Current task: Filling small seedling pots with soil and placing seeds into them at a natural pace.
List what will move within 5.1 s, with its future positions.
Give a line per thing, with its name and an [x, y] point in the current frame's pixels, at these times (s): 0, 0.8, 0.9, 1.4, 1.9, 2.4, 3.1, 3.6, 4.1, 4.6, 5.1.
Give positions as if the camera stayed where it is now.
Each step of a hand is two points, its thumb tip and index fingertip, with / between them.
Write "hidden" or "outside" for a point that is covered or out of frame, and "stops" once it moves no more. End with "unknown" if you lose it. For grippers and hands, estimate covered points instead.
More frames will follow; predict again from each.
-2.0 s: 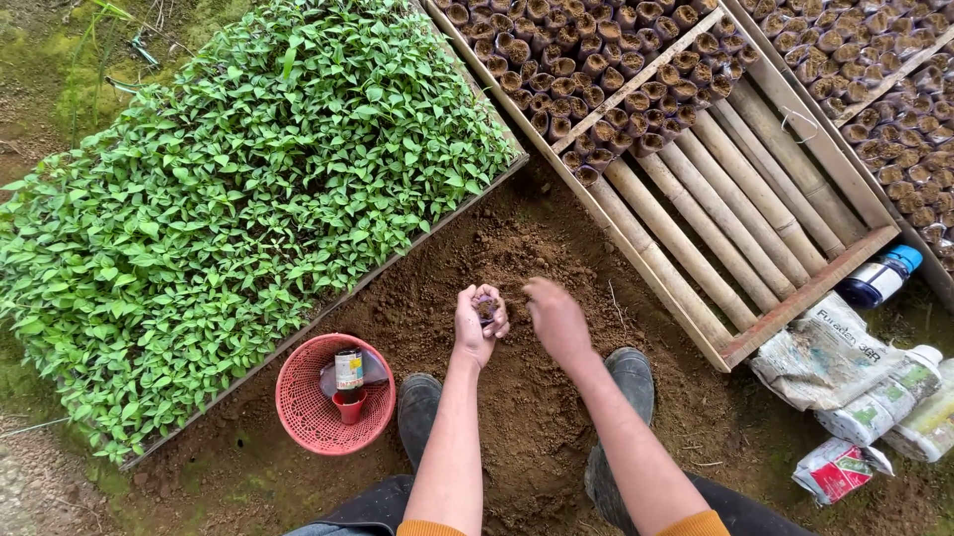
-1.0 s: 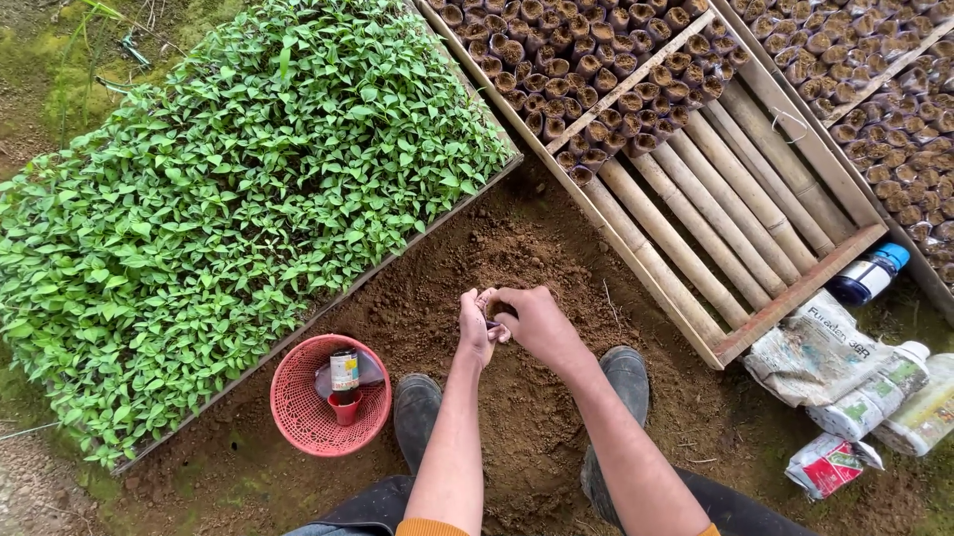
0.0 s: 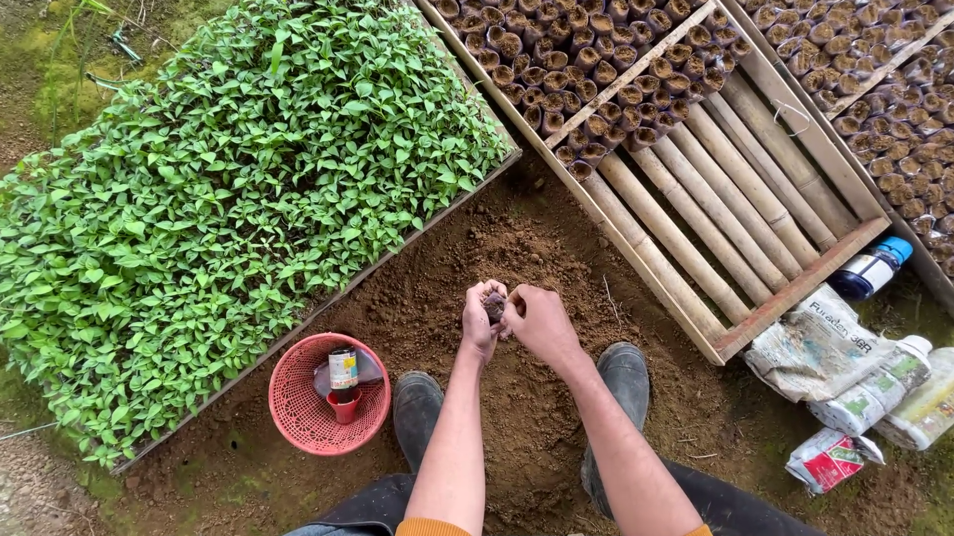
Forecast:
small soil-filled plastic seedling pot: [493, 305] [478, 306] [482, 307] [488, 308] [492, 299] [490, 305] [477, 302] [481, 300] [482, 304] [474, 301] [472, 300]
left hand: [480, 280]/[505, 293] [455, 280]/[491, 291] [459, 280]/[494, 292] [467, 281]/[499, 291] [472, 282]/[499, 288] [488, 275]/[502, 286] [473, 278]/[492, 291] [476, 275]/[493, 289] [480, 281]/[495, 295] [468, 276]/[483, 288] [466, 275]/[480, 287]
right hand: [505, 312]/[507, 315] [512, 304]/[509, 296] [515, 307]/[510, 291] [501, 318]/[499, 306] [503, 315]/[507, 311] [497, 312]/[492, 297] [502, 313]/[494, 305] [509, 298]/[512, 285] [492, 312]/[479, 303] [504, 318]/[501, 292] [510, 300]/[504, 293]

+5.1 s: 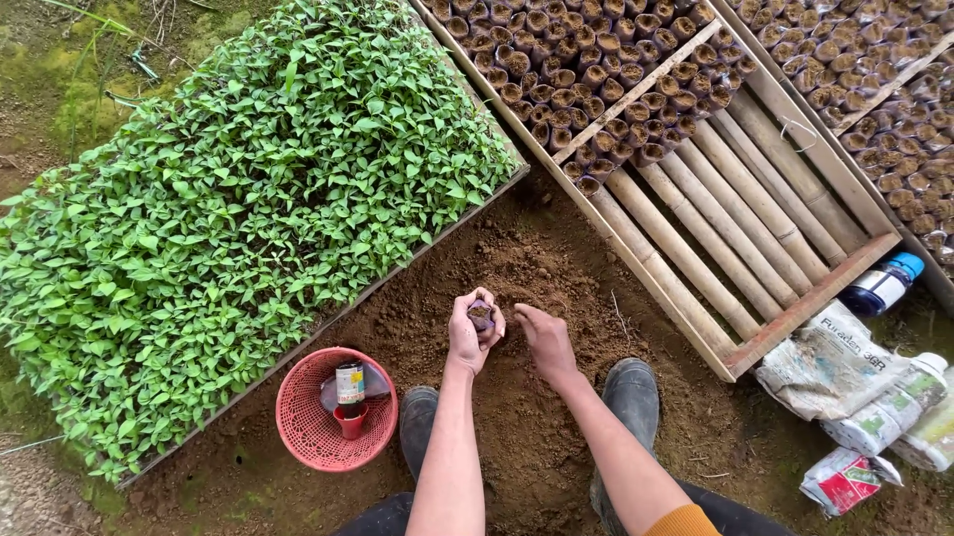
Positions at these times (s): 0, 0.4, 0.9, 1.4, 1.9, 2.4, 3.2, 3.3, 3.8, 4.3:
left hand: [474, 291]/[488, 302] [474, 292]/[488, 304] [471, 294]/[486, 305] [471, 294]/[486, 304] [481, 292]/[495, 304] [493, 296]/[509, 308] [463, 287]/[478, 299] [458, 286]/[475, 297] [471, 287]/[486, 301] [484, 293]/[500, 306]
right hand: [518, 315]/[512, 308] [540, 314]/[531, 327] [522, 303]/[526, 333] [499, 335]/[487, 320] [512, 310]/[511, 300] [500, 327]/[494, 315] [506, 332]/[497, 323] [492, 377]/[466, 348] [508, 318]/[494, 314] [518, 320]/[510, 303]

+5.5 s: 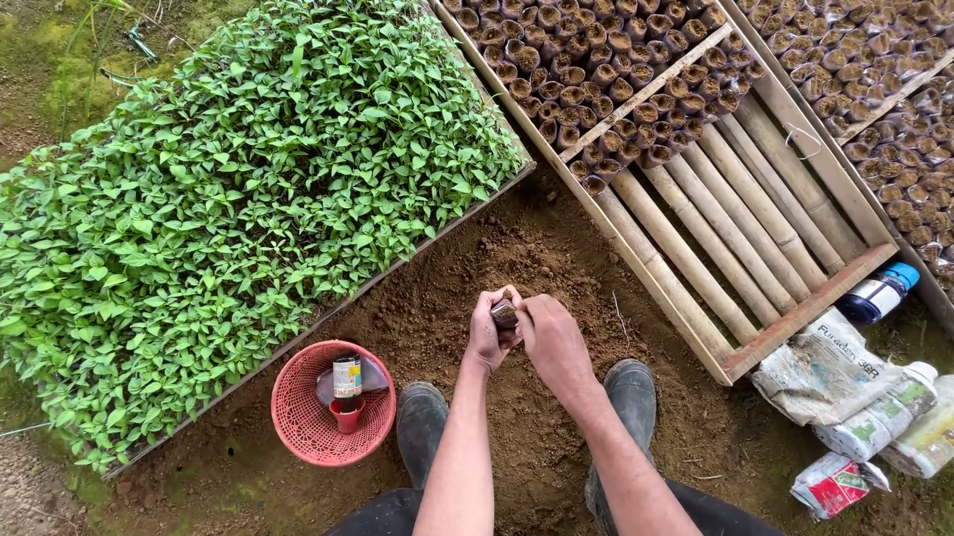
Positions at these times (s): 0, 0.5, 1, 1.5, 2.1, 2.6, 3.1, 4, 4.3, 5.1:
small soil-filled plastic seedling pot: [504, 314] [503, 314] [507, 315] [475, 307] [482, 309] [497, 313] [476, 308] [495, 317] [499, 315] [470, 312]
left hand: [501, 288]/[520, 306] [502, 284]/[520, 303] [503, 291]/[517, 306] [469, 284]/[483, 298] [477, 282]/[491, 297] [497, 287]/[510, 299] [472, 283]/[487, 293] [491, 290]/[506, 303] [493, 290]/[510, 304] [465, 287]/[478, 301]
right hand: [520, 315]/[520, 316] [515, 332]/[517, 314] [526, 314]/[528, 314] [508, 336]/[497, 315] [519, 318]/[517, 306] [509, 317]/[500, 301] [511, 372]/[491, 343] [521, 319]/[513, 305] [542, 301]/[531, 286] [501, 356]/[503, 334]

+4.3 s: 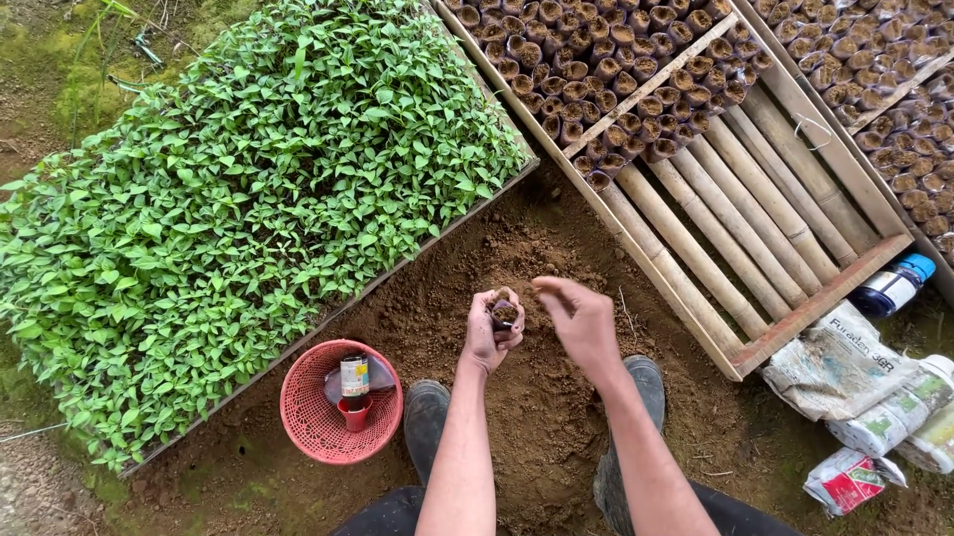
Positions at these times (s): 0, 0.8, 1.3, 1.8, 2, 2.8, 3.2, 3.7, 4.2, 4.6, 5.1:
small soil-filled plastic seedling pot: [504, 313] [474, 310] [473, 309] [480, 313] [484, 311] [495, 313] [495, 313] [484, 315] [468, 315] [469, 315] [487, 312]
left hand: [497, 288]/[515, 301] [469, 285]/[483, 298] [467, 283]/[482, 297] [479, 286]/[492, 301] [481, 283]/[493, 300] [498, 290]/[510, 301] [494, 287]/[501, 303] [478, 285]/[489, 300] [463, 288]/[476, 303] [461, 287]/[478, 304] [480, 287]/[504, 303]
right hand: [546, 297]/[535, 283] [507, 354]/[509, 331] [488, 359]/[492, 338] [514, 328]/[501, 325] [525, 311]/[518, 308] [491, 332]/[499, 310] [487, 342]/[489, 317] [523, 335]/[519, 315] [496, 350]/[492, 338] [512, 332]/[505, 328] [494, 326]/[490, 316]

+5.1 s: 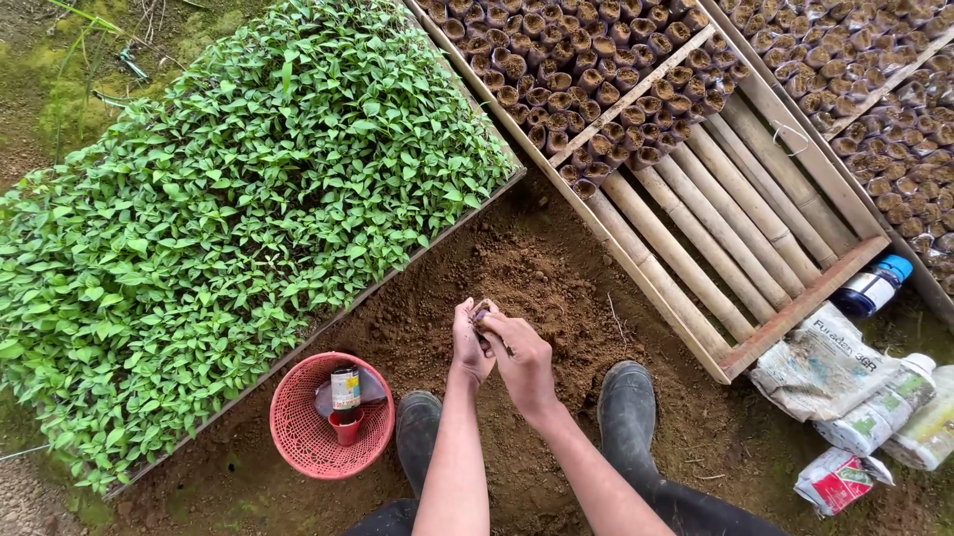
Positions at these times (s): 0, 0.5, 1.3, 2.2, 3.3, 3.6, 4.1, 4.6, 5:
small soil-filled plastic seedling pot: [480, 320] [486, 323] [456, 323] [468, 324] [482, 321] stops
left hand: [473, 295]/[496, 311] [477, 295]/[497, 313] [449, 297]/[463, 311] [461, 297]/[477, 314] [477, 297]/[495, 315] stops
right hand: [487, 334]/[483, 325] [478, 352]/[483, 328] [499, 376]/[492, 361] [508, 336]/[500, 334] [480, 352]/[483, 325] [480, 354]/[480, 324] [485, 347]/[489, 322] [477, 359]/[478, 328] [488, 355]/[489, 321]

